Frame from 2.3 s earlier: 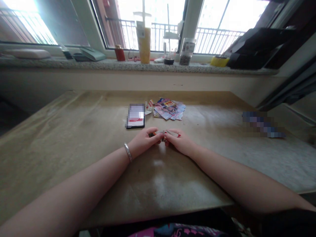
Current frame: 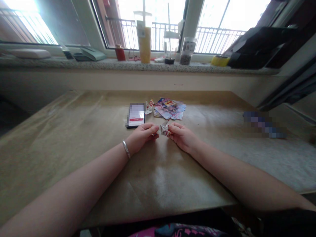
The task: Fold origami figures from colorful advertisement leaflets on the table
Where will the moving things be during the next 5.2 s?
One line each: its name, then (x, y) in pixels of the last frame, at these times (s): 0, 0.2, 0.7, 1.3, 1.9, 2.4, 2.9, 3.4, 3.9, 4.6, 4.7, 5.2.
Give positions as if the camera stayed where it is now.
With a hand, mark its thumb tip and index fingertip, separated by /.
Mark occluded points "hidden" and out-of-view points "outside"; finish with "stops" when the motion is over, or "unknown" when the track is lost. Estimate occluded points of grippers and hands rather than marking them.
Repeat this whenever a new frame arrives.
folded paper origami crane: (164, 130) (165, 130) (165, 130) (164, 129) (164, 127) (164, 120) (163, 118) (166, 123) (166, 124) (149, 115) (149, 114) (149, 112)
left hand: (160, 128)/(156, 133) (161, 128)/(157, 133) (161, 127)/(158, 133) (159, 127)/(157, 132) (155, 124)/(155, 129) (155, 124)/(154, 124) (153, 125)/(151, 122) (160, 130)/(154, 127) (151, 133)/(151, 134) (149, 134)/(146, 133) stops
right hand: (168, 126)/(171, 130) (168, 127)/(171, 131) (168, 126)/(170, 129) (169, 127)/(166, 128) (169, 126)/(165, 124) (173, 121)/(171, 122) (172, 121)/(175, 120) (169, 122)/(171, 124) (168, 121)/(170, 122) (152, 113)/(151, 113) (153, 112)/(151, 112) (156, 114)/(157, 108)

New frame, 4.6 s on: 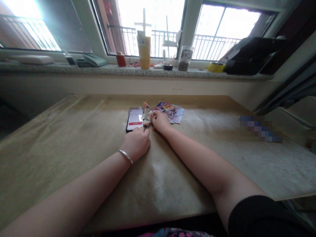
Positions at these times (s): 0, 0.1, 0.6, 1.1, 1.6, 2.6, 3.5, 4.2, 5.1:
colorful advertisement leaflet sheet: hidden hidden hidden (169, 113) (170, 113) (172, 120) (165, 141) (167, 146) (168, 154)
left hand: (148, 138)/(146, 137) (148, 138)/(146, 138) (150, 137)/(146, 138) (150, 137)/(146, 138) (150, 137)/(146, 137) (150, 137)/(146, 137) (154, 141)/(157, 135) (158, 153)/(165, 148) (158, 152)/(166, 139)
right hand: (152, 117)/(150, 118) (153, 116)/(151, 116) (155, 118)/(156, 112) (169, 125)/(171, 113) (167, 121)/(167, 122) (170, 133)/(172, 134) (177, 154)/(176, 155) (181, 142)/(183, 145) (169, 139)/(167, 139)

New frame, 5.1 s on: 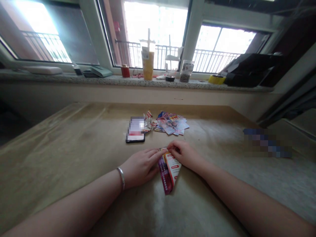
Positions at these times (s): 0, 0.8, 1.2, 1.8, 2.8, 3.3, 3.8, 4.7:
left hand: (159, 166)/(168, 151) (159, 165)/(166, 159) (156, 163)/(163, 161) (153, 162)/(162, 161) (155, 159)/(160, 158) (155, 159)/(160, 158) (157, 159)/(162, 154) (163, 162)/(162, 157)
right hand: (171, 151)/(168, 151) (175, 161)/(167, 159) (173, 160)/(165, 157) (169, 162)/(161, 154) (167, 162)/(160, 153) (167, 162)/(160, 154) (168, 162)/(159, 153) (169, 165)/(166, 159)

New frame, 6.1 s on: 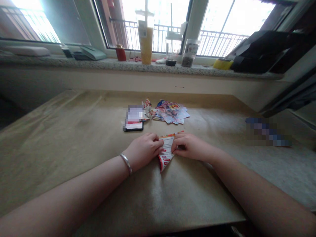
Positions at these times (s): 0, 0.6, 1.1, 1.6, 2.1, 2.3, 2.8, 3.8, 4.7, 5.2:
left hand: (163, 149)/(162, 147) (165, 157)/(162, 148) (165, 156)/(164, 147) (167, 155)/(174, 154) stops
right hand: (176, 151)/(174, 154) (175, 152)/(174, 145) (176, 150)/(175, 151) (175, 150)/(175, 148) (178, 146)/(176, 146) (177, 147)/(177, 146) (178, 147)/(177, 143) (183, 138)/(179, 136) (186, 133)/(184, 133) (186, 133)/(184, 133)

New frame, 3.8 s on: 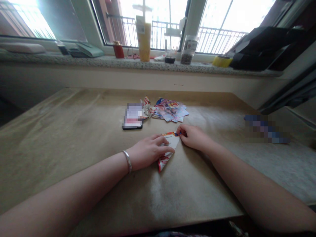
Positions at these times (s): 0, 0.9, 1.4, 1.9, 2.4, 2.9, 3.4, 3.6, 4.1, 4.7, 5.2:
colorful advertisement leaflet sheet: (168, 145) (168, 146) (168, 146) (168, 146) (167, 146) (168, 146) (165, 137) (164, 136) (163, 135) stops
left hand: (166, 155)/(174, 152) (166, 154)/(174, 152) (167, 155)/(174, 152) (166, 155)/(174, 152) (166, 154)/(174, 152) (167, 173)/(170, 154) (157, 151)/(166, 150) (155, 147)/(163, 147) (157, 146)/(166, 146) (154, 146)/(162, 146) (150, 147)/(159, 146)
right hand: (182, 135)/(178, 134) (185, 131)/(183, 131) (185, 131)/(183, 131) (186, 128)/(184, 128) (175, 148)/(173, 148) (175, 147)/(170, 144) (175, 142)/(171, 137) (174, 143)/(168, 140) (171, 142)/(164, 139) stops

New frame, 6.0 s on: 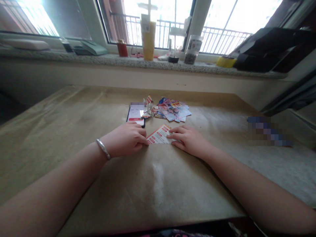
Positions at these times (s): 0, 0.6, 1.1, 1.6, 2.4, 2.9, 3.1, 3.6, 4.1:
left hand: (143, 143)/(149, 147) (137, 143)/(144, 148) (135, 144)/(139, 149) (141, 142)/(150, 139) (153, 148)/(162, 140) (156, 150)/(163, 141) (155, 147)/(161, 142) (149, 143)/(155, 144) (146, 143)/(152, 144)
right hand: (173, 143)/(167, 139) (173, 143)/(167, 139) (173, 143)/(167, 139) (174, 142)/(168, 137) (176, 140)/(168, 141) (174, 139)/(168, 140) (180, 137)/(173, 140) (193, 136)/(189, 140) (195, 132)/(193, 134)

